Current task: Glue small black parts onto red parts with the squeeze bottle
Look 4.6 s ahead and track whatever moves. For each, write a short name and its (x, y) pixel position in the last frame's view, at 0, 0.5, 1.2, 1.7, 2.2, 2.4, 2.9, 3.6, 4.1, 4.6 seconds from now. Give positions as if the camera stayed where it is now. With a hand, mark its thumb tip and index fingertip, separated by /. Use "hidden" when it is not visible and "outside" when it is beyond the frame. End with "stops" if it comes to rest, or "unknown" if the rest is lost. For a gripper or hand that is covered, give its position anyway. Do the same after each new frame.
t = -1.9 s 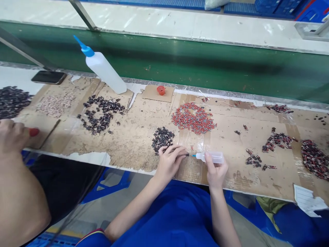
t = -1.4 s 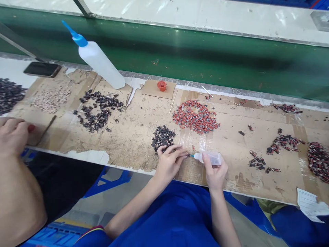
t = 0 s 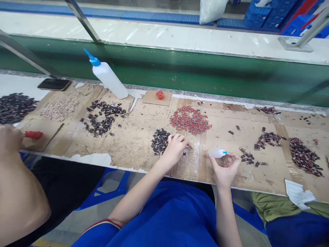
small squeeze bottle with blue tip: (218, 154) (214, 153) (214, 153) (214, 153) (214, 153) (214, 153) (214, 153) (213, 155) (225, 158) (221, 155)
small black part: (185, 154) (185, 154) (182, 152) (183, 152) (185, 153) (186, 154) (190, 160) hidden hidden hidden
small red part: (190, 146) (190, 147) (192, 147) (184, 151) (186, 153) (186, 153) (190, 160) hidden hidden hidden
left hand: (187, 145)/(189, 149) (181, 151)/(183, 151) (179, 154)/(184, 152) (181, 154)/(185, 152) (182, 155)/(187, 154) (183, 156)/(187, 155) (189, 162)/(193, 161) (173, 150)/(178, 151) (190, 153)/(194, 151) (188, 151)/(194, 152)
right hand: (210, 154)/(228, 155) (194, 151)/(186, 146) (193, 148)/(190, 148) (183, 150)/(186, 150) (185, 154)/(187, 155) (186, 155)/(187, 156) (191, 164)/(190, 160) (206, 156)/(211, 149) (223, 156)/(225, 154) (222, 152)/(218, 149)

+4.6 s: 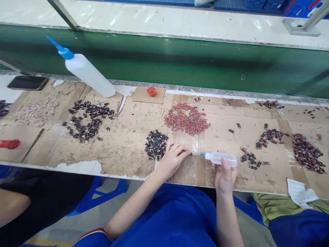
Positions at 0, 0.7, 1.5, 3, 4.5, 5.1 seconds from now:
small squeeze bottle with blue tip: (222, 159) (217, 158) (211, 157) (222, 150) stops
left hand: (185, 154)/(191, 154) (188, 154)/(191, 149) (188, 154)/(190, 153) (177, 131)/(179, 133) (189, 153)/(193, 154) (190, 158)/(193, 159)
right hand: (222, 156)/(218, 151) (216, 154)/(212, 154) (210, 153)/(207, 156) (216, 156)/(235, 153) (196, 156)/(193, 153) (193, 160)/(191, 157)

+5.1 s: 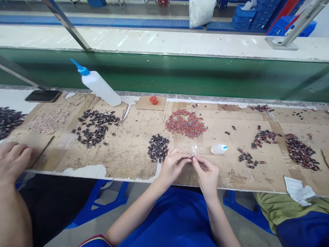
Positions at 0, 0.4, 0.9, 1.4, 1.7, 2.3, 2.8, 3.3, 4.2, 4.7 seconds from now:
small squeeze bottle with blue tip: (218, 149) (218, 149) (218, 149) (216, 149) (226, 156) (225, 161) (209, 158) (203, 157) (203, 157) (215, 153)
small black part: (191, 158) (191, 159) (211, 163) hidden hidden hidden hidden hidden hidden hidden
small red part: (192, 158) (191, 159) (213, 163) hidden hidden hidden hidden hidden hidden hidden
left hand: (190, 158)/(193, 159) (188, 161)/(191, 160) (194, 164)/(197, 156) (167, 152)/(171, 152) (174, 153)/(178, 155) (185, 158)/(185, 155) (182, 155)/(186, 154) (182, 155)/(184, 155) (182, 154)/(184, 156) (182, 141)/(184, 143)
right hand: (192, 159)/(191, 157) (192, 162)/(188, 158) (214, 166)/(214, 163) (211, 153)/(218, 149) (218, 158)/(224, 157) (227, 160)/(223, 156) (207, 154)/(205, 157) (200, 153)/(199, 157) (200, 153)/(199, 157) (208, 157)/(220, 152)

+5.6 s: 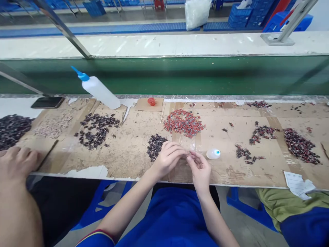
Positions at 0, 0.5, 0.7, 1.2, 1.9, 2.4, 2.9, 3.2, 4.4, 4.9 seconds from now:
small squeeze bottle with blue tip: (213, 154) (213, 154) (213, 154) (213, 154) (213, 154) (213, 154) (213, 154) (213, 154) (210, 157) (201, 154)
small black part: (182, 154) (182, 154) (183, 154) (185, 157) (188, 157) (188, 156) (203, 166) hidden hidden hidden
small red part: (189, 154) (188, 153) (186, 153) (186, 156) (189, 156) (189, 156) (204, 166) hidden hidden hidden
left hand: (183, 154)/(187, 154) (180, 154)/(184, 153) (180, 153)/(184, 154) (183, 155)/(186, 157) (185, 159)/(188, 158) (186, 159)/(189, 158) (198, 166)/(202, 162) (165, 153)/(176, 150) (180, 155)/(183, 155) (181, 154)/(181, 150)
right hand: (186, 157)/(188, 153) (189, 155)/(188, 153) (187, 155)/(186, 154) (187, 156)/(186, 156) (190, 160)/(188, 158) (190, 160)/(187, 157) (207, 166)/(209, 163) (219, 158)/(239, 146) (207, 152)/(207, 156) (198, 149)/(198, 154)

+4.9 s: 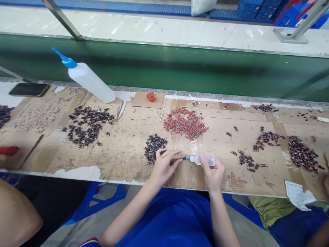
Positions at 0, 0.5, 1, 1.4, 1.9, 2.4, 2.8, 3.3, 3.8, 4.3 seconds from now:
small squeeze bottle with blue tip: (203, 160) (205, 161) (205, 159) (220, 153) (215, 150) stops
small black part: (184, 158) (184, 158) (185, 157) (184, 160) (184, 160) (184, 160) (184, 160) (189, 159) (189, 162) (188, 164)
small red part: hidden hidden hidden hidden hidden (201, 166) (202, 159) (191, 160) (190, 162) (189, 164)
left hand: (181, 158)/(182, 153) (180, 158)/(182, 159) (181, 158)/(183, 159) (184, 145)/(186, 145) (184, 143)/(192, 145) (200, 171)/(200, 167) (185, 161)/(187, 156) (188, 161)/(190, 161) (188, 163)/(190, 164) (185, 166)/(189, 164)
right hand: (200, 156)/(200, 159) (204, 155)/(202, 159) (205, 156)/(204, 159) (215, 155)/(226, 158) (211, 157)/(225, 157) (201, 169)/(199, 164) (203, 163)/(198, 158) (192, 160)/(190, 161) (190, 163)/(188, 163) (190, 166)/(187, 168)

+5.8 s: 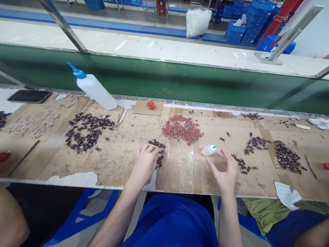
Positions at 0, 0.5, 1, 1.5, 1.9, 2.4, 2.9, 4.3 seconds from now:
small squeeze bottle with blue tip: (209, 150) (215, 157) (207, 162) (204, 162) (204, 162) (205, 161) (211, 163) (215, 158)
left hand: (159, 152)/(165, 151) (181, 160)/(183, 160) (182, 160)/(186, 157) (182, 160)/(185, 159) (182, 160)/(185, 159) (182, 159)/(185, 160) (182, 160)/(185, 160) (187, 157)/(188, 160)
right hand: (210, 158)/(220, 150) (211, 161)/(216, 159) (206, 158)/(206, 160) (202, 158)/(202, 161) (203, 158)/(202, 161) (205, 158)/(204, 162) (211, 159)/(211, 161) (195, 166)/(191, 162)

